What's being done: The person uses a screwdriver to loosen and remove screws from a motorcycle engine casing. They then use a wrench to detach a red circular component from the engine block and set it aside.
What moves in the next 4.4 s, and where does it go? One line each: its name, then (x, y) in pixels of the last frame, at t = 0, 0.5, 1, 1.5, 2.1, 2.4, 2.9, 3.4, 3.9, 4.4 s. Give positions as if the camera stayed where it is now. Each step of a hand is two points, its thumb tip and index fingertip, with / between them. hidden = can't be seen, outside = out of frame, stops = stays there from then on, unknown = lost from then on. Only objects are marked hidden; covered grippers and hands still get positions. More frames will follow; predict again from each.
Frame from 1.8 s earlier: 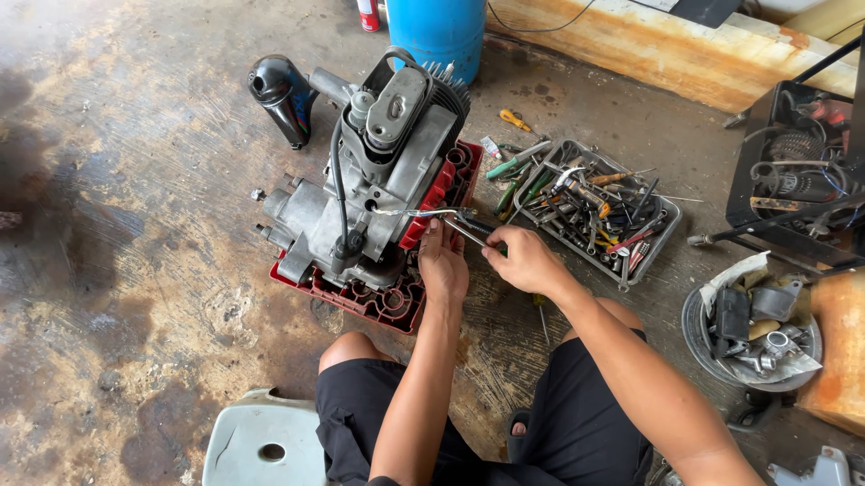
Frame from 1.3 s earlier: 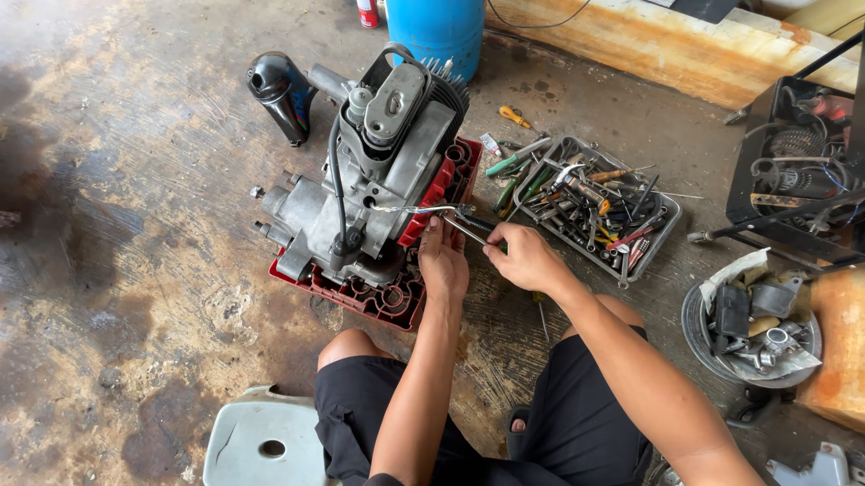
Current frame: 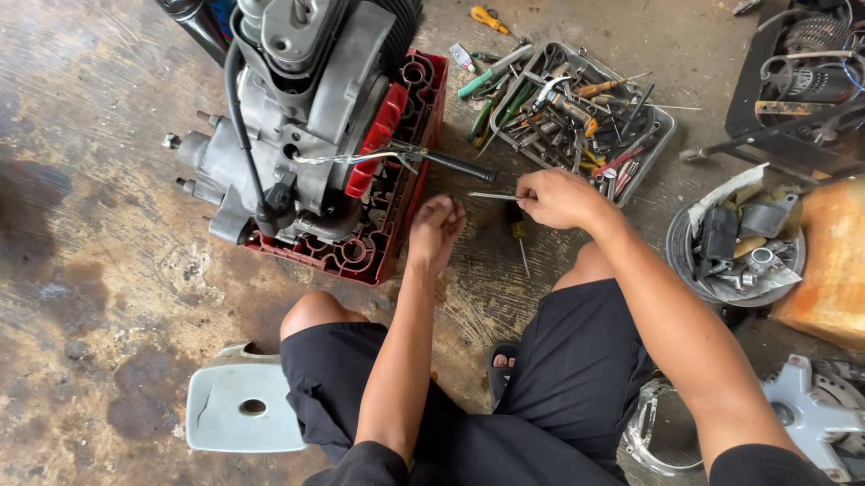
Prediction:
green-handled screwdriver: (520, 198) (543, 209) (508, 171) (448, 174) (441, 172) (442, 166) (437, 167) (433, 160) (426, 164) (437, 169)
left hand: (446, 200)/(450, 202) (468, 225)/(469, 220) (468, 229)/(465, 225) (359, 168)/(365, 165) (340, 166)/(349, 167) (340, 165)/(352, 165) (336, 165)/(351, 169) stops
right hand: (526, 199)/(525, 204) (539, 205)/(534, 205) (507, 167)/(494, 170) (452, 190)/(440, 163) (445, 185)/(432, 162) (451, 176)/(434, 160) (437, 176)/(432, 157) (432, 160)/(437, 155) (427, 167)/(427, 161) (439, 186)/(444, 166)

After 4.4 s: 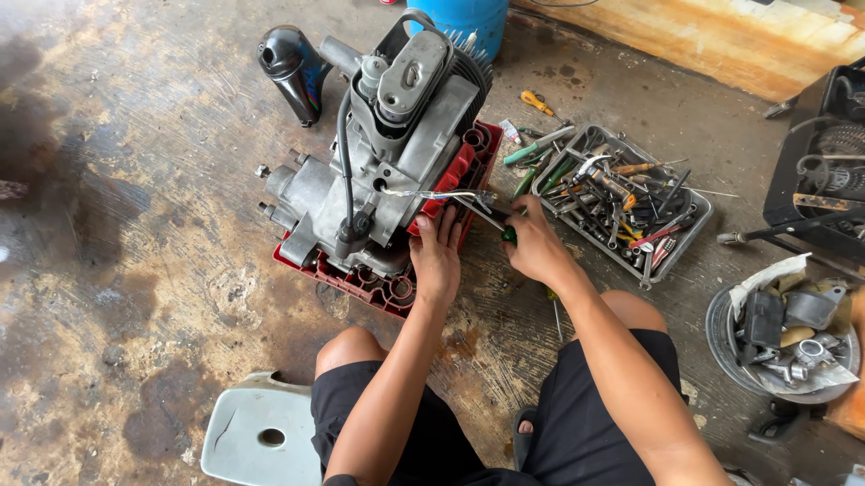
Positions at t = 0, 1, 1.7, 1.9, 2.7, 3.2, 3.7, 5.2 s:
left hand: (418, 216)/(421, 220) (417, 208)/(408, 215) (412, 207)/(403, 223) (414, 205)/(401, 224) (414, 201)/(407, 218) (417, 200)/(407, 215) (416, 203)/(407, 220) (415, 203)/(404, 222)
right hand: (503, 245)/(509, 227) (510, 244)/(519, 226) (549, 225)/(545, 232) (566, 223)/(544, 241) (548, 228)/(548, 232) stops

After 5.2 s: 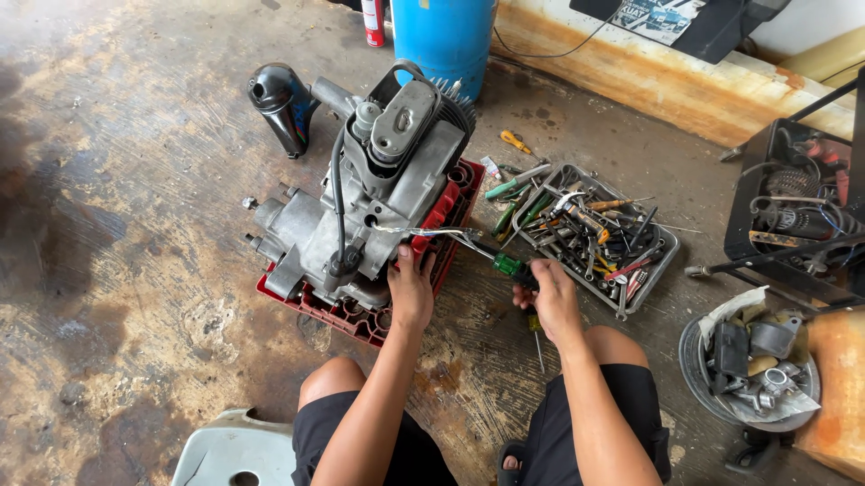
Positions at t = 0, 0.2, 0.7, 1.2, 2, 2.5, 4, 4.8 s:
green-handled screwdriver: (497, 261) (499, 259) (499, 260) (497, 261) (499, 260) (495, 264) (521, 284) (554, 299)
red circular finned fan: (434, 221) (434, 221) (434, 221) (434, 221) (434, 221) (434, 221) (443, 248) (485, 307)
left hand: (402, 235)/(390, 253) (403, 237)/(392, 255) (403, 238)/(394, 253) (405, 239)/(395, 252) (402, 239)/(394, 251) (402, 238)/(397, 246) (402, 271)/(429, 262) (431, 323)/(496, 317)
right hand: (536, 261)/(525, 267) (535, 260)/(528, 265) (528, 262)/(524, 263) (534, 258)/(521, 266) (526, 263)/(525, 266) (511, 284)/(520, 264) (532, 304)/(533, 281) (552, 301)/(568, 276)

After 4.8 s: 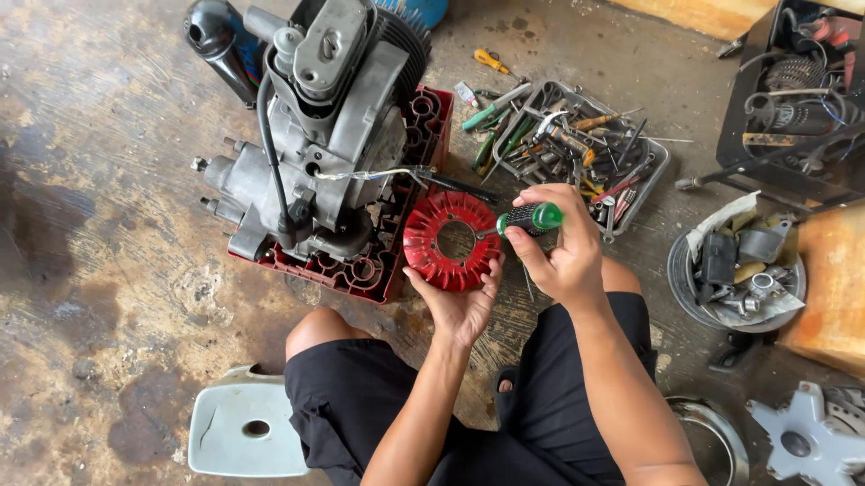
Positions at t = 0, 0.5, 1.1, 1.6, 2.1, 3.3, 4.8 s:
green-handled screwdriver: (508, 224) (514, 223) (483, 240) (537, 246) (536, 255) (473, 203) (434, 172)
red circular finned fan: (453, 240) (444, 243) (444, 246) (454, 277) (452, 292) (440, 276) (440, 276)
left hand: (401, 263)/(470, 249) (390, 267)/(466, 253) (394, 267)/(453, 255) (405, 275)/(455, 283) (415, 288)/(460, 302) (448, 248)/(439, 252) (372, 173)/(375, 186)
right hand: (506, 226)/(521, 198) (495, 220)/(496, 217) (469, 249)/(477, 241) (511, 229)/(513, 221) (513, 238)/(512, 232) (448, 177)/(449, 163) (410, 152)/(415, 139)

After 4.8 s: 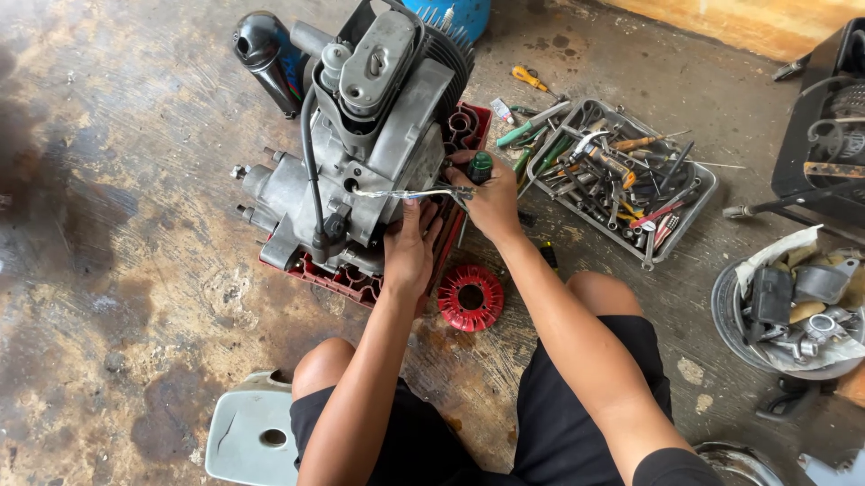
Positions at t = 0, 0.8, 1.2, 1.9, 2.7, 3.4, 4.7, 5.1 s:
green-handled screwdriver: (473, 193) (470, 199) (465, 201) (464, 207) (466, 211) (464, 213) (470, 208) (529, 197)
left hand: (412, 192)/(412, 204) (412, 192)/(414, 203) (415, 190)/(415, 200) (414, 190)/(410, 203) (413, 187)/(413, 198) (412, 193)/(412, 203) (415, 170)/(411, 199) (413, 265)/(420, 273)
right hand: (450, 171)/(456, 159) (452, 168)/(455, 162) (450, 162)/(452, 165) (455, 160)/(452, 167) (455, 162)/(452, 167) (454, 162)/(451, 164) (471, 144)/(466, 163) (544, 97)/(529, 140)

